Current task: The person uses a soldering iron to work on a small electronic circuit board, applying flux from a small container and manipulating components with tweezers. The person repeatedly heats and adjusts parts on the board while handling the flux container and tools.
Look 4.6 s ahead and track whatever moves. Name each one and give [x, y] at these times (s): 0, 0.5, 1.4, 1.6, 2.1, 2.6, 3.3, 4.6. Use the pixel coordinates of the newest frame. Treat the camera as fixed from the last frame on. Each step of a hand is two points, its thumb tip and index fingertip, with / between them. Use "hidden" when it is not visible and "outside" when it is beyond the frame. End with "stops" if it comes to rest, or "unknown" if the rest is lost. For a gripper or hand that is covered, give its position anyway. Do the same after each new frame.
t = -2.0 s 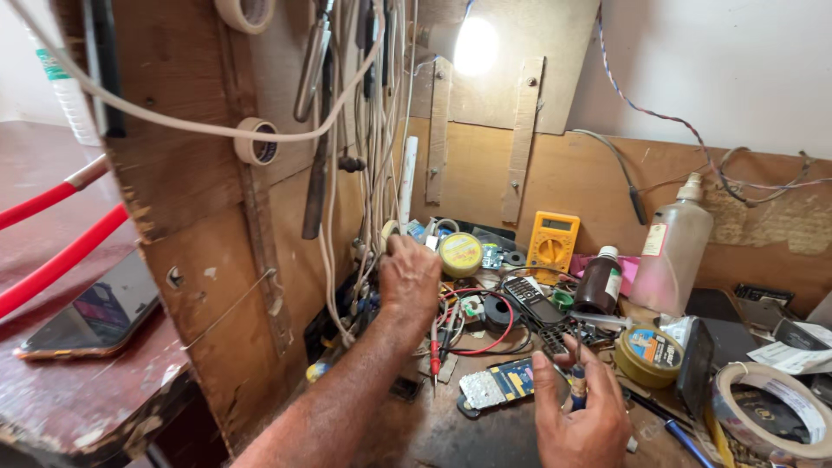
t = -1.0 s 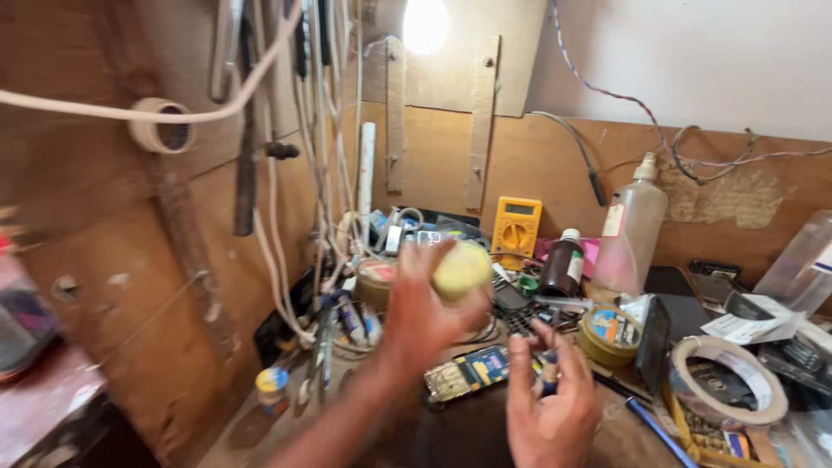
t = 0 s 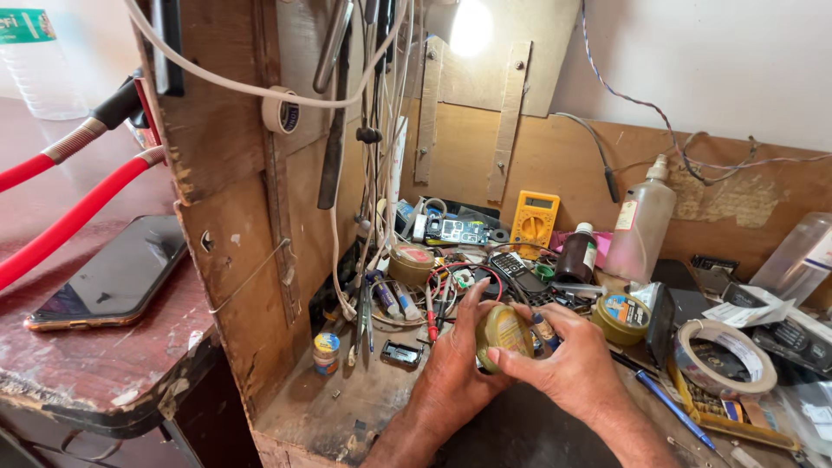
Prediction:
round tin with yellow lid: [504, 337] [489, 311] [443, 240] stops
amber flux container: [619, 325] [619, 325] [619, 325] [619, 325] [644, 308] [597, 253] [502, 340] [492, 331]
lid with blue and orange label: [625, 311] [625, 311] [625, 311] [625, 311] [645, 298] [590, 241] [520, 335] [627, 335]
small blue-handled screwdriver: [545, 333] [609, 352] [674, 349] [710, 366] [705, 366] [694, 365] [558, 337] [536, 349]
left hand: [514, 373]/[481, 281] [521, 325]/[474, 275] [567, 278]/[580, 256] [625, 340]/[648, 290] [648, 320]/[647, 283] [624, 267]/[586, 215] [513, 369]/[492, 299] [510, 366]/[485, 301]
right hand: [494, 356]/[518, 320] [565, 325]/[585, 310] [655, 307]/[663, 309] [690, 328]/[698, 332] [688, 328]/[695, 331] [676, 330]/[682, 334] [501, 355]/[514, 322] [526, 352]/[522, 332]

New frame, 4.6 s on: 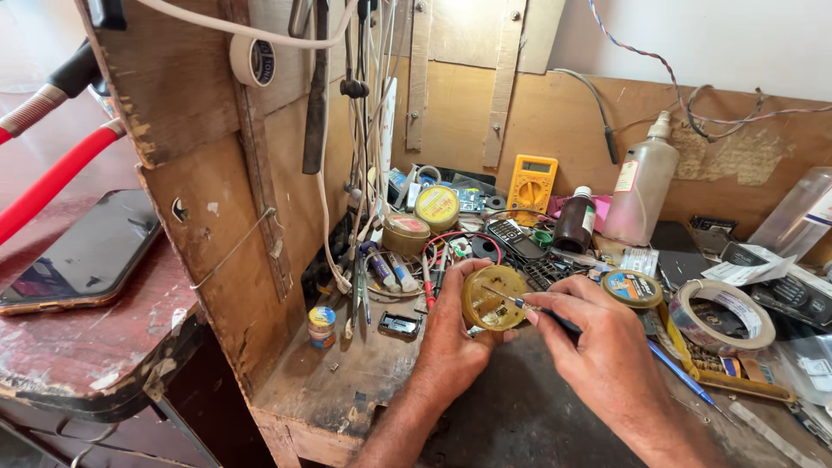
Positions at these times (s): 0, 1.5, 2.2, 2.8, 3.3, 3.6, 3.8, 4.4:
amber flux container: [494, 298] [494, 297] [612, 254] [634, 279] stops
small blue-handled screwdriver: [543, 313] [625, 355] [715, 331] [694, 330] [574, 337] [550, 327] stops
blue phone circuit board: [553, 298] [553, 298] [553, 298] [553, 298] [519, 302] [506, 300] stops
left hand: [515, 332]/[487, 265] [524, 328]/[485, 267] [637, 275]/[615, 220] [587, 284]/[575, 237] [504, 331]/[487, 275] [492, 327]/[476, 268] stops
right hand: [533, 317]/[528, 296] [642, 336]/[615, 331] [712, 340]/[715, 329] [690, 337]/[702, 330] [576, 337]/[581, 331] [546, 325]/[554, 320] [539, 323]/[546, 318] [536, 325]/[543, 320]

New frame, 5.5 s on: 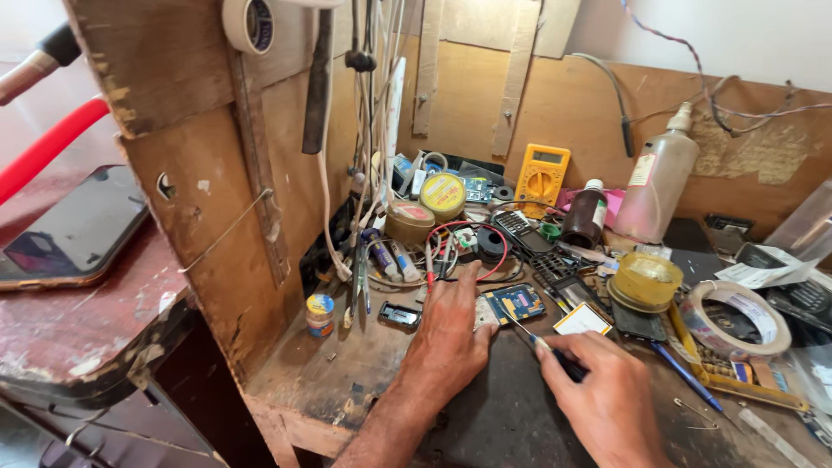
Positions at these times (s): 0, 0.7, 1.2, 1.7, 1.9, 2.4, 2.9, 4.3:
right hand: [540, 349]/[552, 341] [546, 350]/[558, 344] [547, 344]/[555, 335] [540, 340]/[546, 331] [542, 351]/[549, 340] [545, 355]/[553, 345] [556, 343]/[562, 345] [558, 340]/[565, 339]

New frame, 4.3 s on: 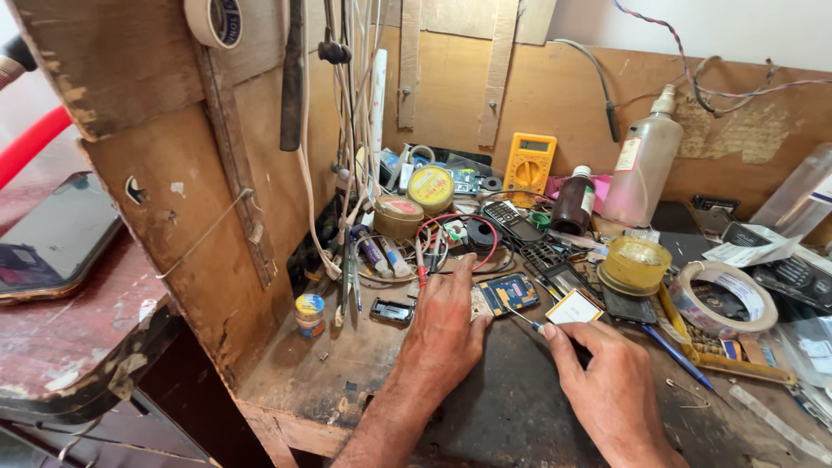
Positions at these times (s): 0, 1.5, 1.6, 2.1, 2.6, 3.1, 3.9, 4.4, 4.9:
small blue-handled screwdriver: [549, 333] [754, 321] [751, 327] [735, 337] [706, 336] stops
purple soldering iron: hidden outside outside outside outside outside [605, 317] [575, 325] [572, 324]
blue phone circuit board: [503, 295] [507, 301] [508, 301] [511, 303] [514, 304] [517, 302] [506, 285] [501, 276] [504, 277]
left hand: [485, 319]/[470, 254] [489, 323]/[472, 258] [489, 323]/[473, 259] [493, 324]/[477, 260] [496, 328]/[483, 258] [499, 324]/[486, 255] [490, 306]/[472, 248] [483, 297]/[463, 247] [484, 297]/[465, 248]
right hand: [549, 330]/[557, 329] [747, 324]/[769, 328] [745, 329]/[769, 331] [756, 344]/[790, 347] outside outside [592, 304]/[578, 286] [550, 323]/[548, 315] [542, 322]/[543, 314]

